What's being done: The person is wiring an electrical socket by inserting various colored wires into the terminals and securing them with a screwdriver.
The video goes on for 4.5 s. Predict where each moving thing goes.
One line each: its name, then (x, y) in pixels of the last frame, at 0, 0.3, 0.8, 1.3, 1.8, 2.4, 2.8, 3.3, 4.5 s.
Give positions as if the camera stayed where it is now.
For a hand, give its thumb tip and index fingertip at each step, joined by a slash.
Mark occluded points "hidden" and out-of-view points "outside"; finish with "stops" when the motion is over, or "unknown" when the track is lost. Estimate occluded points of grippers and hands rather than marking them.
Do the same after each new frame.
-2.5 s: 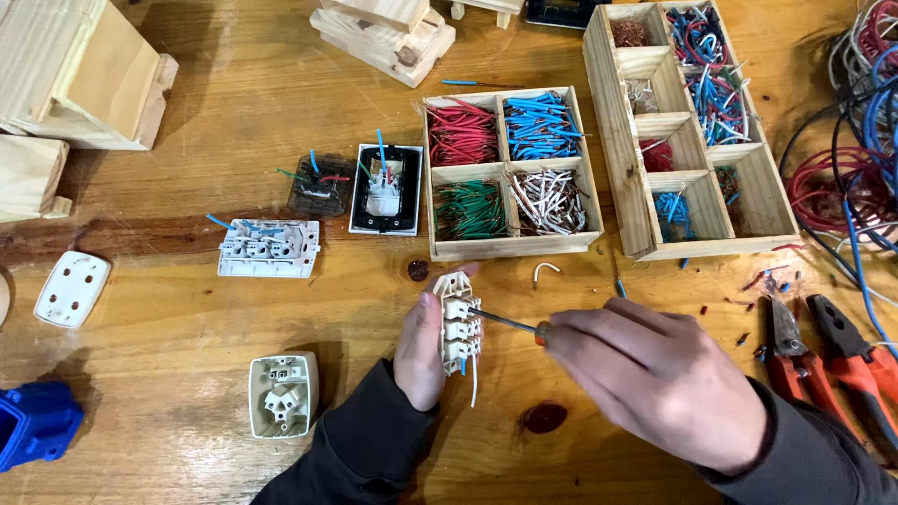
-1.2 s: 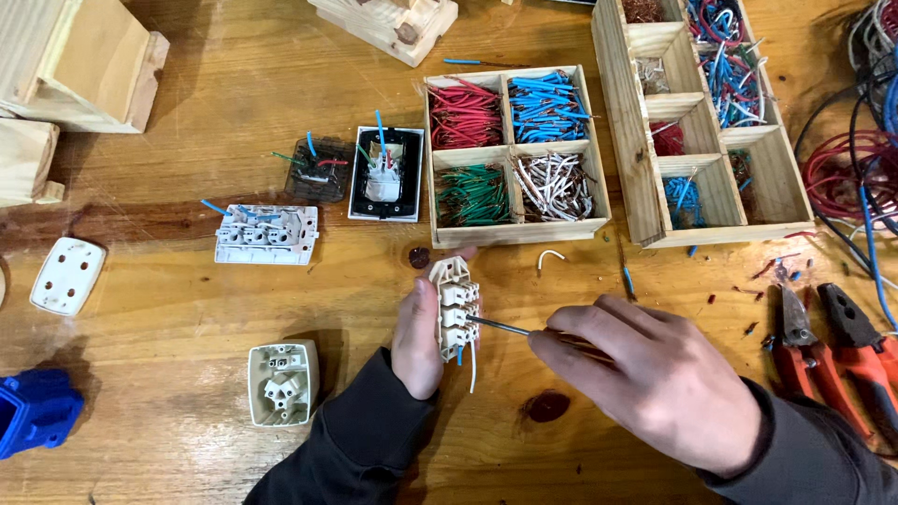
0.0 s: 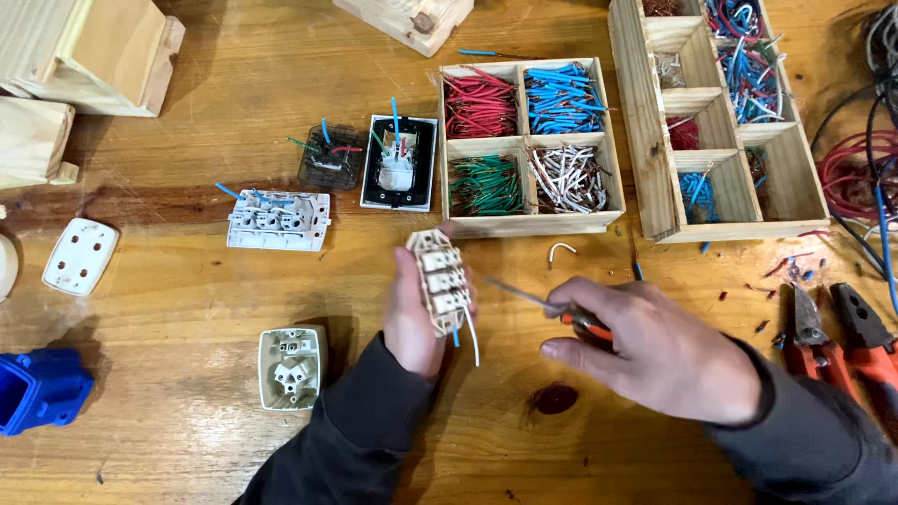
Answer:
white triple switch module with short wires: (439, 281) (450, 291) (465, 303) (468, 306) (472, 309) (472, 310) (469, 310) (461, 320) (467, 304)
orange-handled screwdriver: (564, 313) (513, 368) (512, 373) (508, 370) (507, 354) (506, 364) (507, 379) (507, 389) (538, 330)
left hand: (396, 252)/(461, 229) (396, 261)/(459, 237) (415, 284)/(465, 250) (420, 284)/(475, 249) (423, 284)/(487, 252) (423, 284)/(487, 257) (416, 290)/(482, 252) (411, 316)/(468, 256) (428, 267)/(488, 249)
right hand: (543, 354)/(549, 311) (474, 401)/(521, 361) (493, 365)/(511, 358) (494, 365)/(500, 350) (491, 357)/(505, 343) (493, 363)/(496, 347) (502, 369)/(506, 360) (495, 373)/(505, 371) (537, 337)/(530, 321)

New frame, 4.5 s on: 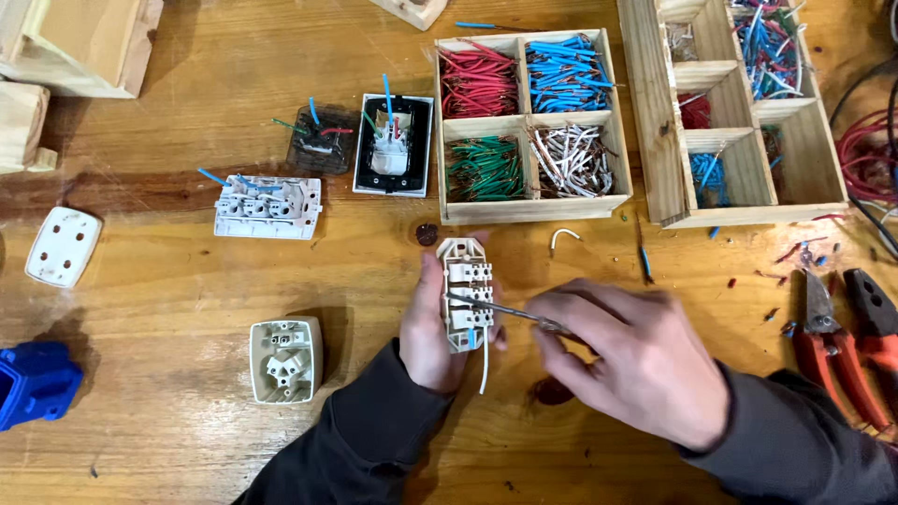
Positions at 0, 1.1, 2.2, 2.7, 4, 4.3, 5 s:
white triple switch module with short wires: (466, 293) (475, 292) (473, 291) (468, 287) (489, 305) (478, 314) (492, 331)
orange-handled screwdriver: (540, 321) (560, 316) (552, 320) (541, 318) (559, 349) (600, 350) (587, 352)
left hand: (425, 255)/(488, 235) (445, 251)/(494, 236) (447, 261)/(491, 236) (446, 253)/(488, 240) (470, 275)/(512, 254) (452, 263)/(517, 266) (473, 281)/(531, 290)
right hand: (539, 329)/(531, 313) (578, 327)/(555, 305) (554, 346)/(540, 311) (575, 339)/(523, 303) (561, 371)/(535, 326) (608, 389)/(589, 331) (616, 380)/(568, 340)

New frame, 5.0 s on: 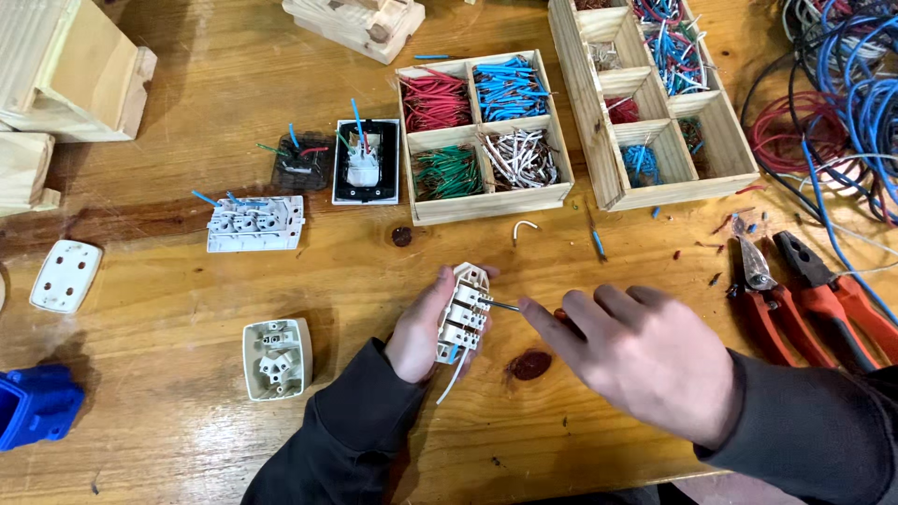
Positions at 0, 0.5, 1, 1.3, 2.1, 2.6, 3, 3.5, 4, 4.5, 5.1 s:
orange-handled screwdriver: (544, 314) (541, 316) (549, 319) (540, 303) (543, 315) (552, 322) (553, 323) (554, 322) (554, 325) (560, 320) (665, 277)
left hand: (442, 267)/(497, 274) (439, 267)/(489, 270) (442, 271)/(484, 268) (434, 271)/(475, 261) (432, 271)/(473, 255) (444, 282)/(486, 260) (450, 290)/(485, 257) (450, 288)/(487, 260) (449, 285)/(485, 256) (442, 286)/(484, 259) (442, 277)/(475, 285)
right hand: (572, 336)/(527, 305) (543, 337)/(518, 306) (526, 342)/(549, 305) (530, 326)/(535, 305) (530, 336)/(540, 314) (539, 339)/(555, 314) (549, 336)/(541, 312) (538, 343)/(546, 308) (546, 333)/(554, 327) (552, 330)/(551, 304) (657, 286)/(667, 267)

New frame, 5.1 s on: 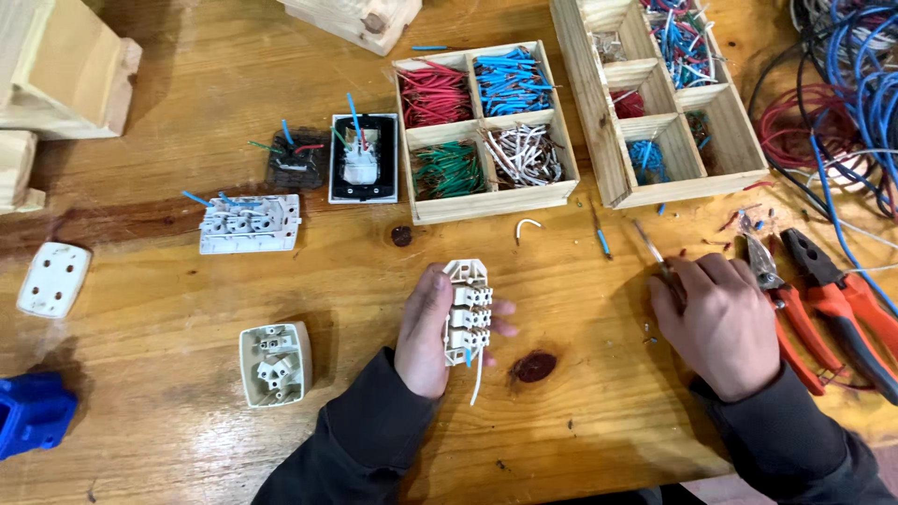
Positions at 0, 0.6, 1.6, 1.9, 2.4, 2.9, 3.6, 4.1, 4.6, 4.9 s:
white triple switch module with short wires: (467, 311) (455, 296) (470, 293) (481, 300) (491, 296) (485, 295) (485, 293) (483, 294) (478, 301) (471, 302)
left hand: (441, 275)/(475, 282) (420, 260)/(462, 268) (437, 271)/(495, 272) (467, 283)/(509, 285) (512, 330)/(501, 272) (502, 326)/(501, 282) (491, 318)/(502, 277) (486, 301)/(499, 269) (474, 278)/(495, 273) (461, 276)/(489, 276)
right hand: (660, 281)/(670, 262) (479, 311)/(470, 313) (498, 288)/(495, 256) (500, 305)/(494, 264) (504, 291)/(496, 273) (497, 306)/(488, 273) (505, 287)/(490, 270) (506, 290)/(493, 268) (500, 300)/(488, 277) (497, 307)/(486, 263)

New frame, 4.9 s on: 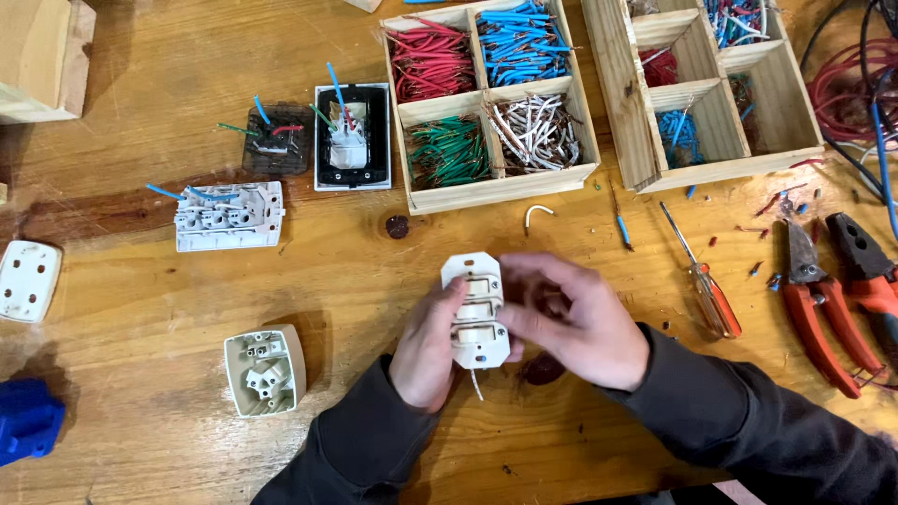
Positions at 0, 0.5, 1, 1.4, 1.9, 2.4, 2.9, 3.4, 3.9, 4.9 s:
white triple switch module with short wires: (474, 310) (473, 298) (466, 300) (391, 296) (362, 272) (355, 251) (314, 235) (307, 237) stops
cream socket box with switch: (264, 370) (264, 370) (264, 370) (264, 370) (264, 370) (264, 370) (264, 370) (265, 379) (445, 332) (543, 286)
left hand: (463, 281)/(495, 276) (455, 276)/(476, 256) (464, 281)/(474, 266) (379, 298)/(378, 252) (326, 280)/(355, 254) (297, 303)/(275, 263) (210, 394)/(111, 365) (283, 400)/(188, 368) (467, 396)/(384, 323) (531, 316)/(530, 267)
right hand: (503, 319)/(491, 267) (495, 344)/(482, 284) (469, 357)/(452, 268) (405, 348)/(366, 263) (386, 327)/(362, 220) (371, 306)/(334, 208) (331, 283)/(289, 203) (309, 294)/(283, 224) (474, 351)/(458, 321) (582, 280)/(552, 259)

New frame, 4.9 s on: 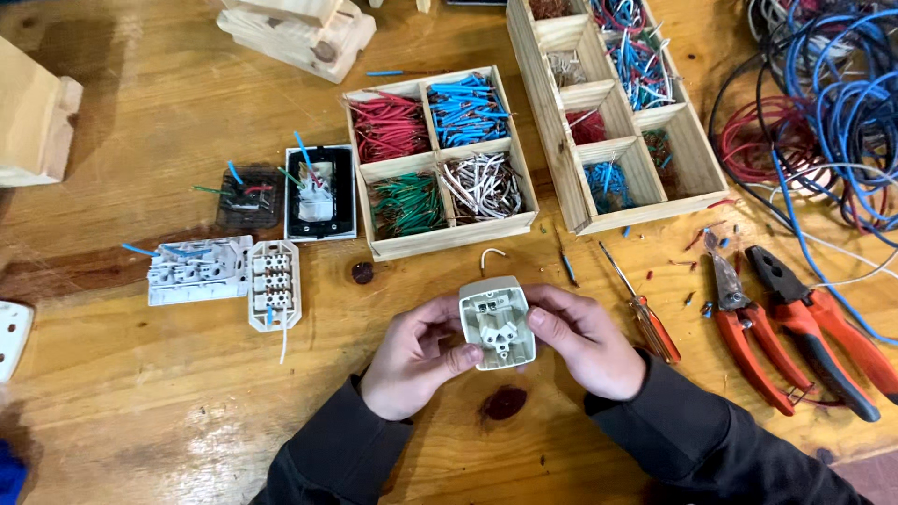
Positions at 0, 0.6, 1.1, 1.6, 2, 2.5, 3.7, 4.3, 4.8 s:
cream socket box with switch: (497, 324) (504, 326) (475, 324) (498, 350) (520, 360) (515, 359) (504, 312) (499, 316) (491, 324)
left hand: (482, 354)/(482, 307) (492, 352)/(492, 292) (471, 343)/(468, 288) (465, 339)/(496, 317) (503, 363)/(509, 318) (506, 375)/(512, 344) (474, 353)/(463, 308) (476, 352)/(465, 309) (462, 346)/(456, 305)
right hand: (528, 318)/(504, 299) (536, 316)/(511, 298) (527, 374)/(498, 322) (532, 349)/(521, 306) (532, 344)/(526, 316) (520, 353)/(511, 314) (544, 323)/(522, 275) (533, 343)/(522, 288) (526, 334)/(519, 305)

